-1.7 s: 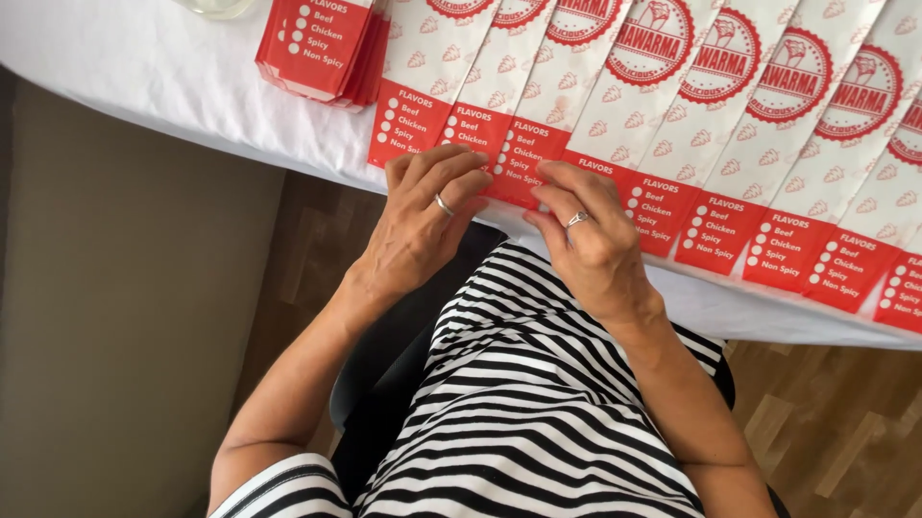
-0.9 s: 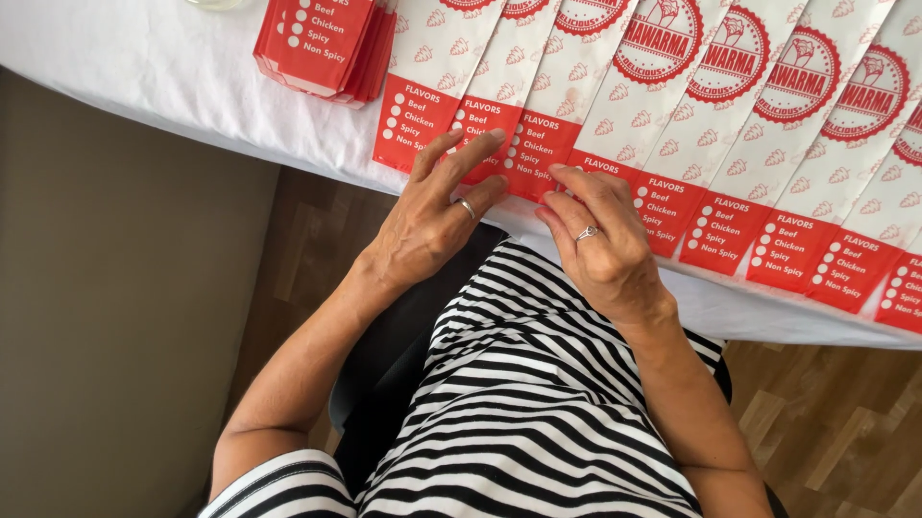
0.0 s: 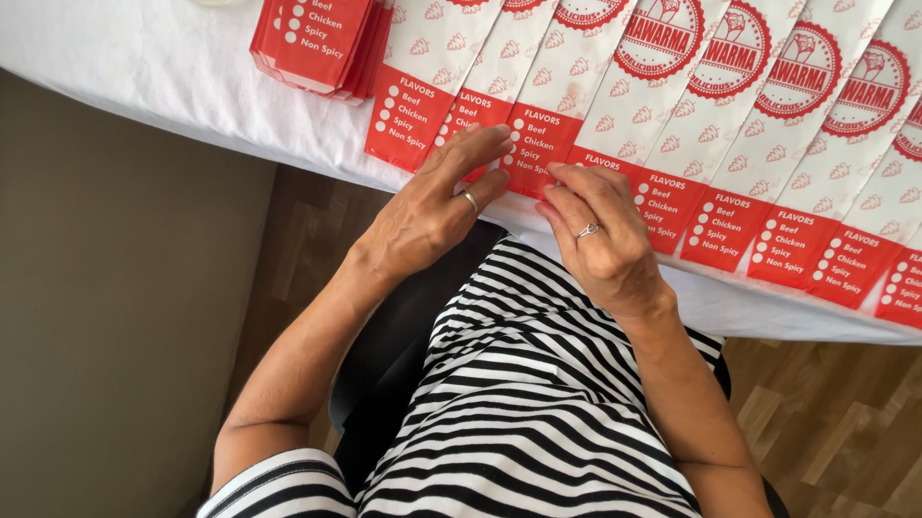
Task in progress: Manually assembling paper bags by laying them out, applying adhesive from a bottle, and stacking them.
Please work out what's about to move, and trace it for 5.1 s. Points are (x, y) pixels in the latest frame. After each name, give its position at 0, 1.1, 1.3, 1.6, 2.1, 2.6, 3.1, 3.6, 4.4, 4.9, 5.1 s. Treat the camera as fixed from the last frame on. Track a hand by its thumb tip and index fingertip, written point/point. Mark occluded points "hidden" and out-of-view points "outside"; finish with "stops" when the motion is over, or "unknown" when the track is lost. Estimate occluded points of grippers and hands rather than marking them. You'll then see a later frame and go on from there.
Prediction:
red and white shawarma paper bag: (576, 60) (567, 79) (566, 81) (567, 78) (569, 79) (571, 79) (573, 84) (575, 82) (572, 80) (553, 80) (553, 80)
left hand: (503, 184)/(506, 175) (493, 204)/(499, 197) (495, 197)/(494, 198) (497, 187)/(491, 191) (504, 185)/(480, 175) (500, 181)/(479, 175) (503, 184)/(469, 169) (491, 179)/(481, 173) (491, 181)/(476, 172) (426, 179)/(432, 161) (423, 170)/(431, 151)
right hand: (539, 197)/(548, 185) (534, 210)/(540, 210) (537, 203)/(545, 211) (537, 197)/(548, 210) (537, 198)/(550, 203) (537, 195)/(546, 205) (545, 198)/(550, 201) (539, 202)/(549, 192) (536, 202)/(547, 189) (466, 186)/(477, 168) (465, 183)/(474, 165)

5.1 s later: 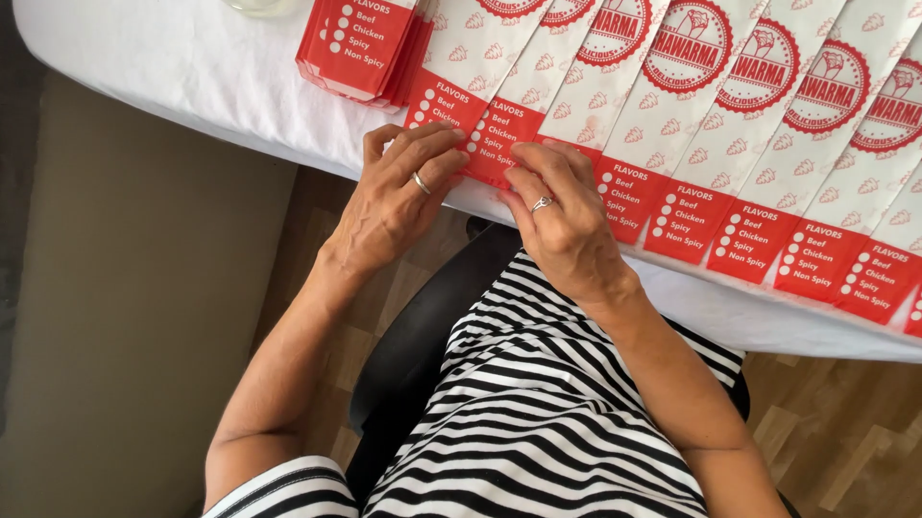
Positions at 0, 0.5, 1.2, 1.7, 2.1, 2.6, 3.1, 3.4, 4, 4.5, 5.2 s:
red and white shawarma paper bag: (545, 59) (541, 75) (536, 83) stops
red and white shawarma paper bag: (480, 40) (480, 40) (480, 40) (480, 40) (480, 40) (480, 40) (480, 40) (480, 40) (480, 40) (480, 40) (481, 76)
left hand: (459, 174)/(467, 156) (456, 187)/(463, 181) (466, 180)/(457, 187) (468, 184)/(452, 164) (451, 179)/(446, 161) (468, 174)/(428, 152) (479, 180)/(429, 159) (466, 172)/(419, 154) (482, 182)/(429, 158) (463, 170)/(421, 156) (401, 195)/(394, 164)
right hand: (497, 188)/(507, 171) (498, 199)/(506, 197) (504, 189)/(513, 203) (483, 183)/(496, 179) (503, 190)/(504, 191) (495, 221)/(476, 213) (512, 235)/(498, 236) (515, 230)/(496, 230) (520, 234)/(506, 228) (505, 235)/(484, 229) (458, 207)/(452, 202)

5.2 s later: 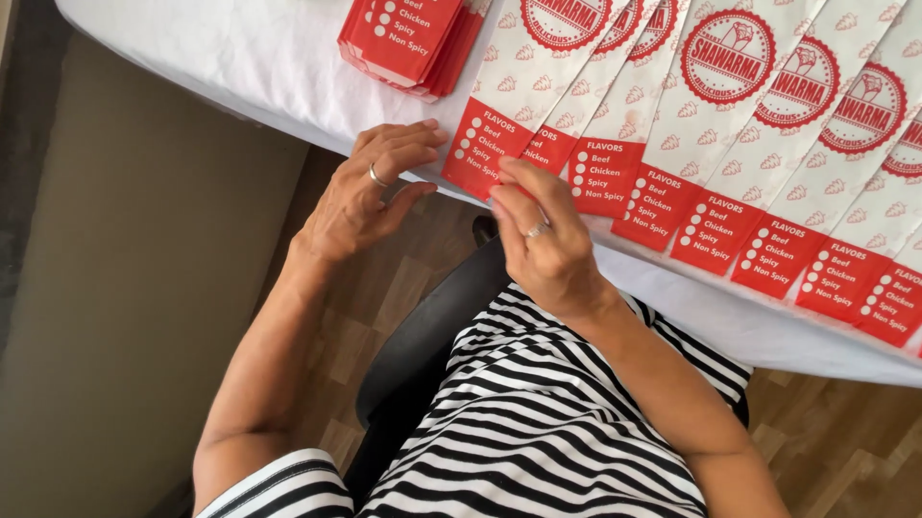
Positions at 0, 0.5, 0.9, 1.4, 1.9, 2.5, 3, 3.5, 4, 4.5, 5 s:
red and white shawarma paper bag: (534, 72) (536, 60) (535, 60) (535, 61) (531, 60) (533, 62) (534, 59) (535, 60) (537, 61) (562, 43) (562, 43)
left hand: (442, 186)/(441, 153) (452, 171)/(455, 160) (453, 164)/(451, 159) (458, 160)/(442, 154) (450, 152)/(439, 126) (447, 143)/(413, 124) (440, 138)/(424, 125) (456, 144)/(417, 129) (478, 162)/(428, 131) (460, 170)/(445, 157) (590, 236)/(599, 229)
right hand: (500, 202)/(495, 196) (479, 184)/(491, 176) (487, 184)/(493, 182) (494, 171)/(500, 186) (480, 193)/(482, 177) (495, 196)/(495, 184) (491, 200)/(491, 180) (477, 202)/(485, 178) (492, 209)/(497, 190) (527, 239)/(531, 217) (613, 245)/(622, 238)

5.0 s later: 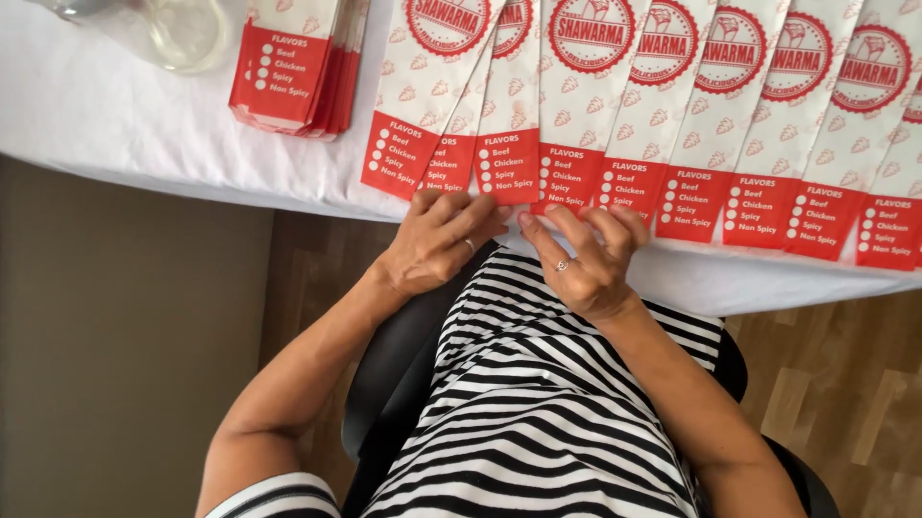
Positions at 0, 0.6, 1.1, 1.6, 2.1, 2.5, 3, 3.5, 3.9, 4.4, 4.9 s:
red and white shawarma paper bag: (431, 76) (431, 76) (431, 76) (431, 76) (431, 76) (431, 76) (431, 76) (438, 48) (449, 44) (542, 67) hidden
bunch of shawarma paper bags: (706, 119) (706, 119) (706, 119) (706, 119) (706, 119) (706, 119) (706, 119) (703, 89) (691, 96) (683, 116) (647, 117)
left hand: (496, 231)/(504, 222) (467, 234)/(484, 224) (487, 221)/(473, 218) (477, 213)/(478, 217) (458, 231)/(485, 232) (498, 226)/(505, 224) (463, 184)/(474, 177) (458, 58)/outside (496, 53)/outside (579, 70)/(511, 17) (722, 54)/(629, 23)
right hand: (525, 233)/(529, 225) (576, 232)/(579, 233) (589, 231)/(604, 231) (599, 230)/(610, 248) (623, 240)/(609, 247) (613, 234)/(605, 241) outside outside outside (896, 147)/(904, 129) (796, 104)/(788, 77)

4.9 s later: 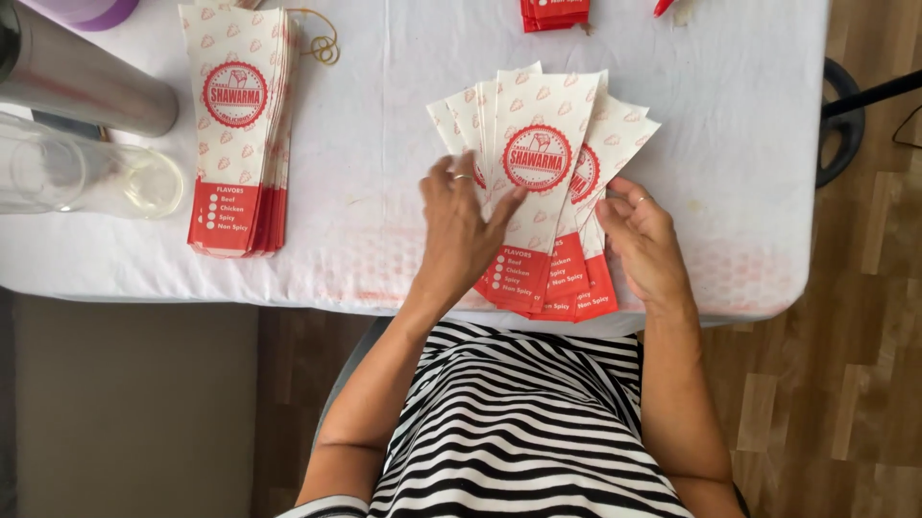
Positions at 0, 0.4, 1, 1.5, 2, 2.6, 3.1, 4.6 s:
bunch of shawarma paper bags: (537, 191) (552, 181) (548, 175) (549, 165) (510, 164) (516, 170) (553, 203) (587, 201)
left hand: (522, 189)/(470, 160) (553, 188)/(510, 143) (532, 159)/(533, 150) (552, 176)/(584, 158) (541, 157)/(532, 137) (554, 167)/(514, 138) (480, 200)/(432, 129) (517, 194)/(498, 136)
right hand: (602, 204)/(601, 179) (542, 225)/(590, 130) (556, 213)/(581, 105) (606, 185)/(603, 159) (601, 229)/(590, 217) (584, 234)/(595, 216) (631, 222)/(646, 209) (728, 240)/(732, 236)

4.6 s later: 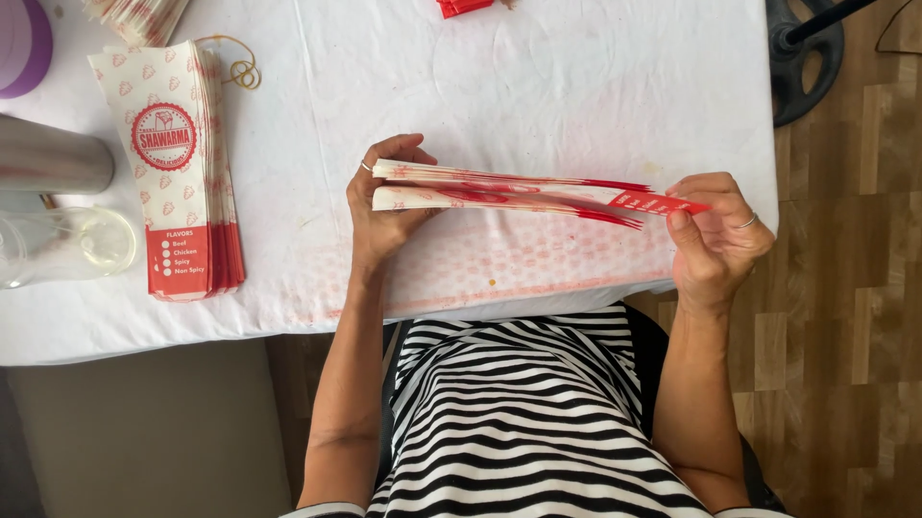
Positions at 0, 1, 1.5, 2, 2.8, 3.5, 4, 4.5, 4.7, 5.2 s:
bunch of shawarma paper bags: (519, 193) (510, 191) (510, 187) (511, 206) (529, 214) (441, 366) (509, 392) (560, 359) (561, 358) (562, 338)
left hand: (450, 196)/(418, 140) (457, 197)/(422, 142) (454, 189)/(420, 141) (454, 206)/(415, 147) (431, 219)/(367, 136) (620, 420)/(610, 397) (567, 411)/(604, 404) (590, 356)/(597, 294) (595, 362)/(588, 345) (584, 325)/(583, 303)
right hand: (672, 207)/(676, 202) (642, 194)/(649, 194) (661, 191)/(663, 184) (606, 214)/(635, 176) (663, 238)/(712, 209) (605, 392)/(611, 371) (603, 394)/(607, 379) (590, 343)/(605, 328) (582, 342)/(598, 336) (586, 316)/(600, 307)

